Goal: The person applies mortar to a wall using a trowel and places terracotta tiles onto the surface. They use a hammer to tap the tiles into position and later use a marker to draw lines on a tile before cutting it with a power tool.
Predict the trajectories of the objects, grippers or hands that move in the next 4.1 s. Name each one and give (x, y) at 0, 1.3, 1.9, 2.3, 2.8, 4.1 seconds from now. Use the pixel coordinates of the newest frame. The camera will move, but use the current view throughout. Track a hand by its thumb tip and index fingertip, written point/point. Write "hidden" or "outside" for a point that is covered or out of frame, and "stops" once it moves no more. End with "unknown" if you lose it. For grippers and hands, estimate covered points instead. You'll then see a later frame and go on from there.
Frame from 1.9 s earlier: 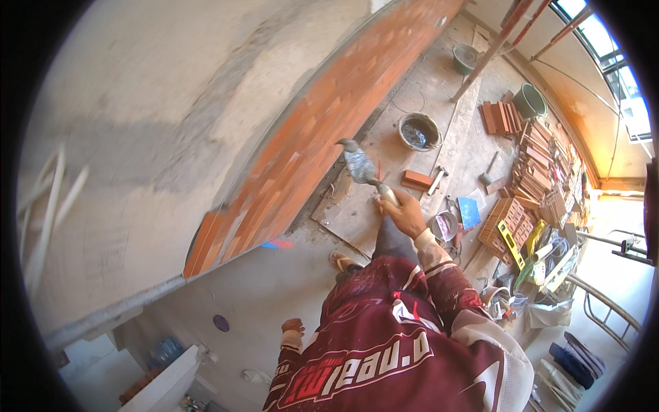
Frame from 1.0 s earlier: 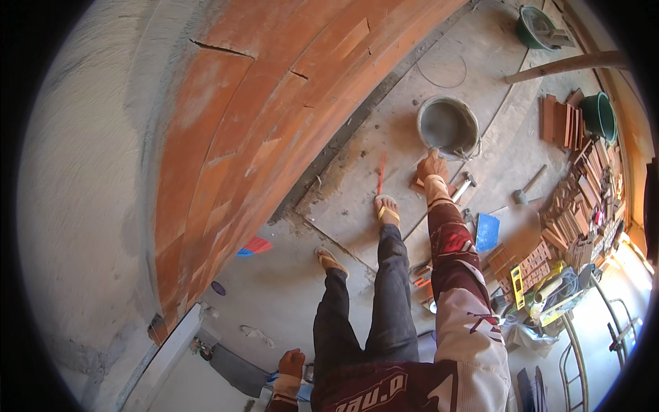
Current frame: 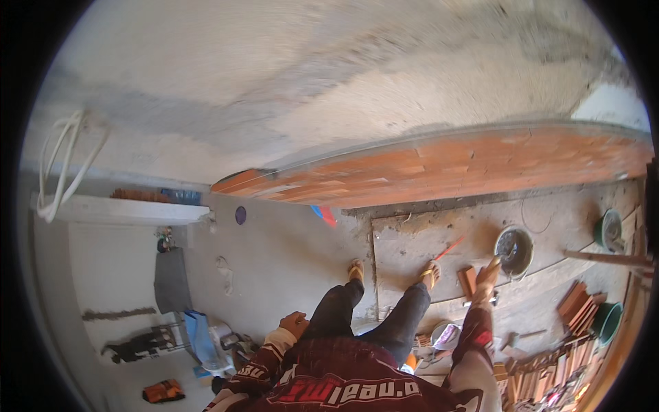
steel trowel with wooden handle: (498, 257) (240, 195) (250, 190) (259, 187) (269, 183) (268, 179)
left hand: (309, 315)/(305, 309) (286, 278)/(287, 278) (289, 277)/(291, 277) (288, 278)/(291, 278) (301, 282)/(303, 283) (297, 285)/(298, 285)
right hand: (479, 269)/(493, 262) (253, 241)/(247, 218) (262, 237)/(256, 215) (272, 237)/(266, 214) (287, 235)/(280, 210) (291, 225)/(282, 200)

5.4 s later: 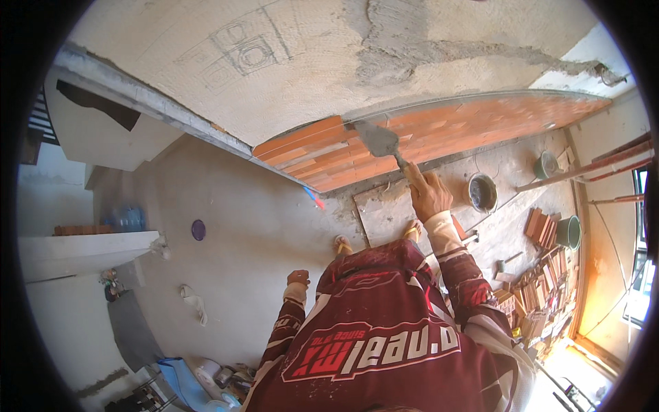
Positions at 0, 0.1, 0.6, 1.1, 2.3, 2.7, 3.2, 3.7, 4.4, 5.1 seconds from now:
steel trowel with wooden handle: (386, 146) (382, 147) (371, 149) (370, 148) (375, 147) (371, 145) (384, 147) (378, 150) (375, 164) (380, 161)
right hand: (415, 186)/(412, 164) (416, 182)/(413, 161) (404, 183)/(401, 162) (398, 186)/(396, 165) (407, 183)/(403, 163) (400, 183)/(398, 162) (407, 187)/(408, 169) (411, 184)/(409, 165) (404, 198)/(404, 179) (410, 187)/(407, 173)

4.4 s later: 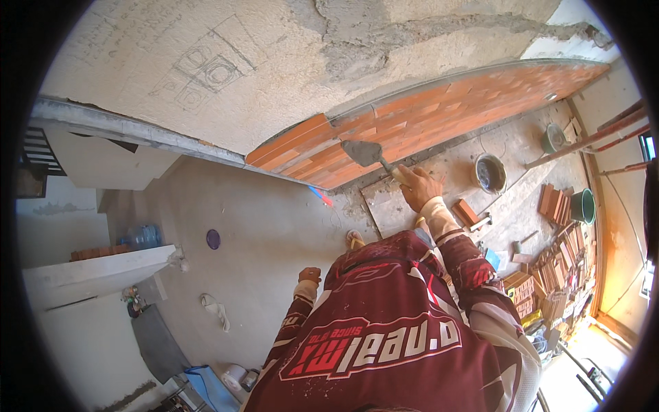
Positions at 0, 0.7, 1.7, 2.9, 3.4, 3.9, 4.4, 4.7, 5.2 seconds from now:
steel trowel with wooden handle: (372, 156) (377, 152) (471, 264) (483, 177) stops
rectangular terracotta tile: (466, 212) (466, 212) (466, 212) (466, 212) (466, 212) (463, 210) (472, 200) (478, 192) (432, 168)
left hand: (316, 270)/(319, 270) (320, 270)/(321, 272) (315, 266)/(314, 267) (415, 302)/(412, 292) (400, 303)/(394, 304) (381, 233)/(372, 223) (378, 202)/(366, 197) (403, 203)/(395, 197) (423, 180)/(422, 175)
right hand: (404, 187)/(402, 168) (409, 176)/(406, 162) (461, 276)/(468, 280) (475, 192)/(473, 196) (457, 294)/(455, 298) (466, 216)/(469, 208) (463, 191)/(471, 179) (470, 192)/(482, 180) (428, 179)/(421, 168)

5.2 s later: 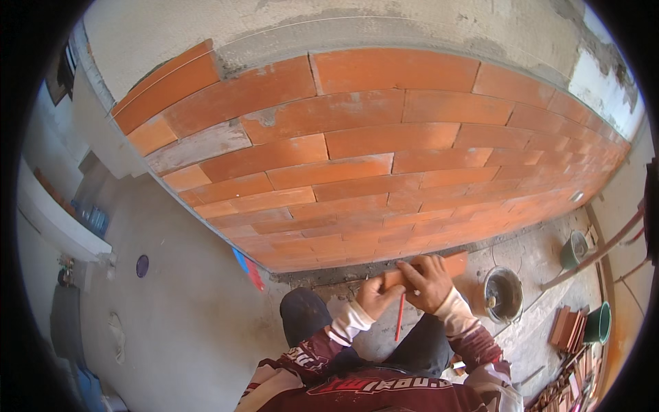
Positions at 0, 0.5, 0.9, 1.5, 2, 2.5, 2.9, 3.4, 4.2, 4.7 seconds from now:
rectangular terracotta tile: (422, 271) (380, 257) (377, 179) (343, 58) (334, 40) (325, 36) (320, 35) (317, 36) (315, 36) (313, 32)
left hand: (401, 289)/(402, 280) (337, 262)/(346, 256) (312, 212)/(314, 193) (255, 92)/(259, 89) (245, 77)/(246, 79) (239, 76)/(239, 77) (235, 75)/(238, 79) (235, 72)/(237, 79) (213, 68)/(202, 65) (233, 38)/(226, 33)
right hand: (411, 287)/(402, 263) (426, 251)/(432, 230) (449, 183)/(448, 158) (424, 56)/(420, 44) (409, 39)/(416, 28) (399, 33)/(417, 20) (392, 33)/(414, 20) (398, 37)/(418, 24) (400, 29)/(411, 23) (394, 25)/(408, 23)

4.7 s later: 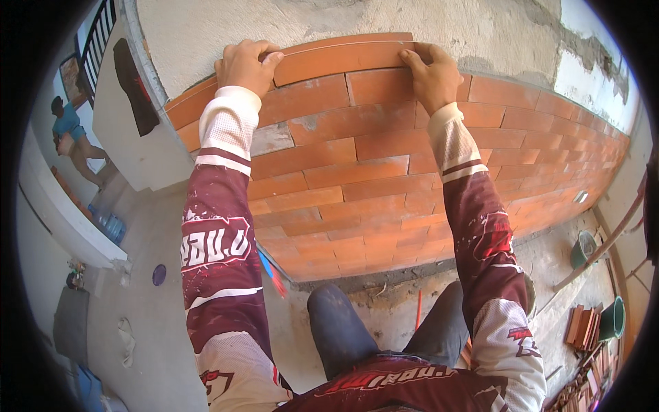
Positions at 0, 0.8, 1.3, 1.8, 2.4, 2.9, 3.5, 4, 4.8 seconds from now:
rectangular terracotta tile: (343, 56) (342, 55) (340, 55) (348, 56) (360, 63) (412, 152) (419, 235) (415, 246) (408, 253)
left hand: (281, 56)/(274, 52) (286, 77)/(278, 49) (286, 71)/(278, 46) (288, 58)/(281, 50) (283, 58)/(279, 55) (274, 98)/(275, 84) (306, 100)/(293, 85) (306, 99)/(283, 94) (307, 99)/(284, 92)
right hand: (405, 50)/(415, 48) (406, 51)/(414, 47) (405, 51)/(414, 47) (411, 48)/(415, 49) (431, 60)/(423, 60) (477, 150)/(470, 150) (470, 227)/(466, 229) (457, 237)/(457, 237) (449, 242)/(448, 242)

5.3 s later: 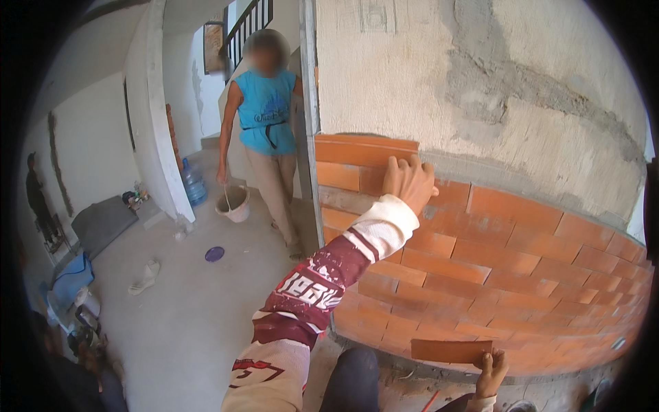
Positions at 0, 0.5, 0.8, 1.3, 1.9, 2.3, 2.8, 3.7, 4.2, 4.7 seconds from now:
rectangular terracotta tile: (451, 351) (447, 351) (447, 354) (447, 356) (446, 358) (443, 357) (438, 360) (447, 364) stops
left hand: (433, 191)/(416, 176) (433, 190)/(415, 176) (433, 191)/(416, 176) (435, 192)/(417, 179) (432, 264)/(434, 263) (430, 260)/(433, 257) (426, 205)/(419, 176) (442, 201)/(417, 169) (434, 206)/(411, 162) (442, 204)/(410, 163)
right hand: (488, 355)/(488, 354) (484, 352)/(484, 351) (484, 355)/(484, 354) (484, 356)/(484, 355) (482, 357)/(482, 355) (480, 358)/(480, 355) (472, 364)/(475, 359) (478, 371)/(481, 367) stops

